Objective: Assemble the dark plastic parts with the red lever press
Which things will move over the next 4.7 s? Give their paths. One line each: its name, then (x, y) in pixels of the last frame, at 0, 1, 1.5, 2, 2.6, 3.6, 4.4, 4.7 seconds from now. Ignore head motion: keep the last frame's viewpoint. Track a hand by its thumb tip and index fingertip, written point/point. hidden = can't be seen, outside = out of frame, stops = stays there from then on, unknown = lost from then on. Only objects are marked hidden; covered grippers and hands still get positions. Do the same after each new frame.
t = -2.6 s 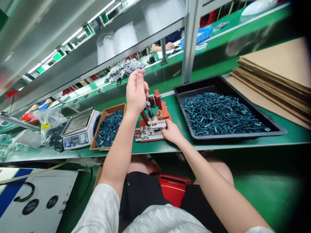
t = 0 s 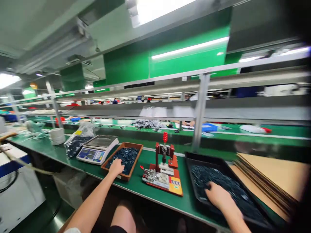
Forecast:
dark plastic housing piece: hidden (119, 161) (116, 160) (118, 159) (139, 165) (162, 177) stops
thin dark plastic strip: hidden hidden (212, 184) (207, 190) (198, 186) (174, 185) (168, 183) (168, 183)
left hand: (124, 165)/(123, 162) (122, 161)/(121, 161) (119, 157)/(118, 159) (119, 160)/(118, 158) (142, 166)/(142, 161) (163, 178)/(164, 180) (166, 184)/(165, 180) (166, 183)/(165, 181)
right hand: (209, 190)/(205, 189) (212, 189)/(208, 187) (216, 187)/(211, 183) (207, 191)/(206, 193) (198, 185)/(197, 186) (175, 183)/(175, 185) (168, 181)/(167, 178) (169, 180)/(167, 178)

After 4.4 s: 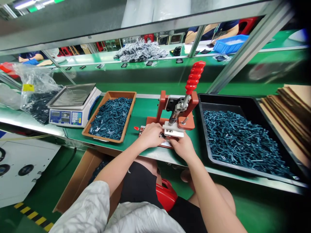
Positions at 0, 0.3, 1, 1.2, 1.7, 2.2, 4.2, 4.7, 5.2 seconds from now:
large red press lever: (195, 77) (195, 77) (195, 77) (195, 77) (202, 96) (200, 66) (197, 75) stops
small red-tipped clamp lever: (137, 128) (137, 128) (152, 118) (155, 118) hidden hidden (139, 126) stops
dark plastic housing piece: hidden hidden hidden hidden hidden hidden (111, 128) (107, 124) (99, 124)
thin dark plastic strip: hidden hidden hidden hidden hidden hidden hidden (237, 136) (181, 142)
left hand: (165, 140)/(164, 135) (166, 139)/(164, 136) (163, 129)/(158, 118) (157, 123)/(155, 115) (228, 84)/(216, 94) (216, 53)/(215, 58) (113, 132)/(112, 130) (108, 124)/(110, 123) (102, 122)/(101, 121)
right hand: (168, 136)/(167, 131) (170, 136)/(167, 132) (176, 134)/(172, 131) stops

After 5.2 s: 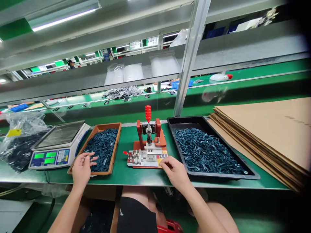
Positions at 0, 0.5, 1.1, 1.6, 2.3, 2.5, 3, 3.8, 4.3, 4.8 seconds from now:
small red-tipped clamp lever: (125, 153) (125, 153) (125, 153) (125, 153) (125, 153) (125, 153) (125, 153) (136, 145) (132, 147) (135, 147)
dark plastic housing piece: (88, 157) (135, 156) (142, 150) (147, 154) (149, 157) stops
thin dark plastic strip: (161, 162) (163, 160) (166, 161) (162, 162) (154, 159) (154, 158) (153, 159) hidden hidden hidden
left hand: (91, 155)/(90, 153) (132, 152)/(136, 152) (141, 150)/(145, 150) (148, 155)/(149, 157) (151, 162)/(149, 157) (151, 161)/(149, 157) (150, 161)/(149, 159) (142, 151)/(141, 143) (134, 148)/(134, 143) (145, 159)/(134, 144)
right hand: (161, 162)/(161, 166) (166, 161)/(163, 160) (166, 162)/(164, 162) (164, 163)/(164, 162) (153, 157)/(151, 152) (154, 157)/(151, 153) (154, 156)/(151, 153) (158, 155)/(155, 152) (156, 157)/(156, 153) (157, 158)/(154, 151)

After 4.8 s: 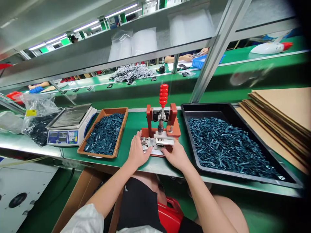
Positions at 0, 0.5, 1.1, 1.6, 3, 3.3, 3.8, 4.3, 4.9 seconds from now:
small red-tipped clamp lever: (141, 134) (140, 140) (134, 140) (142, 135) hidden hidden (142, 142) (135, 140) (132, 140)
dark plastic housing piece: (155, 145) (155, 145) (155, 145) (155, 145) (155, 145) (155, 145) (155, 145) (155, 145) (130, 189)
left hand: (151, 146)/(140, 131) (145, 142)/(142, 136) (145, 142)/(137, 134) (153, 149)/(144, 134) (175, 98)/(178, 86) (157, 125)/(150, 106) (145, 141)/(144, 138) (135, 136)/(140, 135) (126, 181)/(132, 180)
right hand: (164, 147)/(162, 140) (165, 143)/(162, 140) (164, 144)/(161, 140) (165, 143)/(162, 138) (166, 144)/(162, 138) (164, 145)/(160, 139) (162, 146)/(161, 143) (164, 143)/(164, 142) (136, 189)/(132, 184)

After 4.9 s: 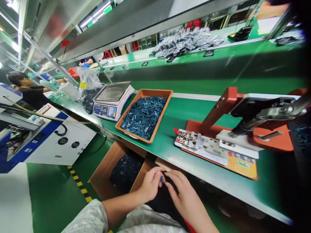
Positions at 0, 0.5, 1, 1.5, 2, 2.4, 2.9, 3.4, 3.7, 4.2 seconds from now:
dark plastic housing piece: hidden hidden hidden (149, 121) (147, 119) (147, 119) (148, 119) (146, 115) (197, 147) (210, 140)
thin dark plastic strip: hidden hidden hidden outside outside outside outside (240, 163) (241, 160) (234, 160)
left hand: (158, 169)/(163, 169) (142, 158)/(145, 155) (152, 124)/(153, 118) (151, 121)/(149, 120) (149, 120)/(148, 119) (148, 120)/(149, 118) (148, 120)/(150, 119) (146, 119)/(148, 113) (194, 149)/(198, 151) (210, 142)/(213, 142)

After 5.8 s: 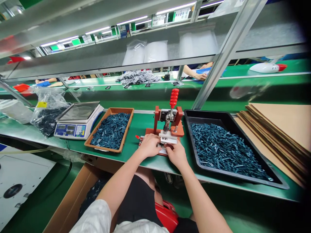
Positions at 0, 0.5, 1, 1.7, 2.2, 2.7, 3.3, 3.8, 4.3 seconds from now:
large red press lever: (174, 98) (174, 98) (174, 98) (174, 98) (173, 98) (177, 116) (174, 120) (170, 98) (176, 98)
small red-tipped clamp lever: (138, 137) (138, 137) (150, 130) hidden hidden (144, 139) hidden hidden (147, 135)
left hand: (160, 147)/(161, 145) (154, 143)/(155, 138) (158, 136)/(155, 129) (155, 117)/(155, 114) (175, 102)/(167, 89) (186, 118)/(186, 116) (183, 124)/(185, 122) (170, 98)/(168, 92) (146, 133)/(149, 134)

